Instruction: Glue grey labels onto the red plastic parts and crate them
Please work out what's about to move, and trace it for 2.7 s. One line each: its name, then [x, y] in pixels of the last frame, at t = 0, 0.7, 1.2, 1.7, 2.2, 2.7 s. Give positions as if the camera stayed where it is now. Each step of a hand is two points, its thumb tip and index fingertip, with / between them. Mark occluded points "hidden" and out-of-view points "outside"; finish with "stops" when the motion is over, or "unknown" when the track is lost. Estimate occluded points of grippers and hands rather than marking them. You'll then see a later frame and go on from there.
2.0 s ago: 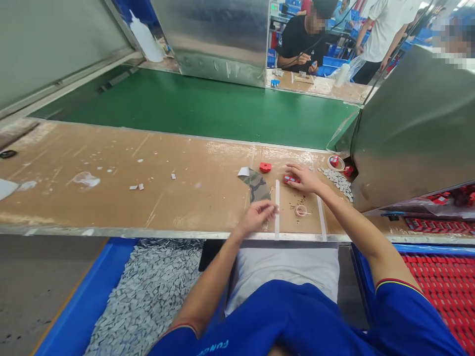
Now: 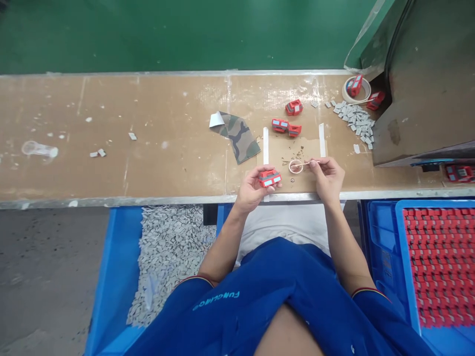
red plastic part with grey labels: [270, 179] [282, 186] stops
thin glue applicator stick: [302, 164] [292, 180] [292, 179] [302, 167] stops
left hand: [274, 188]/[273, 170] [290, 192]/[288, 180] [290, 191]/[288, 181] [285, 190]/[283, 180] [285, 191]/[284, 180] [285, 193]/[281, 175]
right hand: [310, 161]/[311, 162] [297, 179]/[299, 179] [301, 177]/[300, 177] [317, 161]/[315, 150] [357, 132]/[352, 130] [350, 139]/[348, 136]

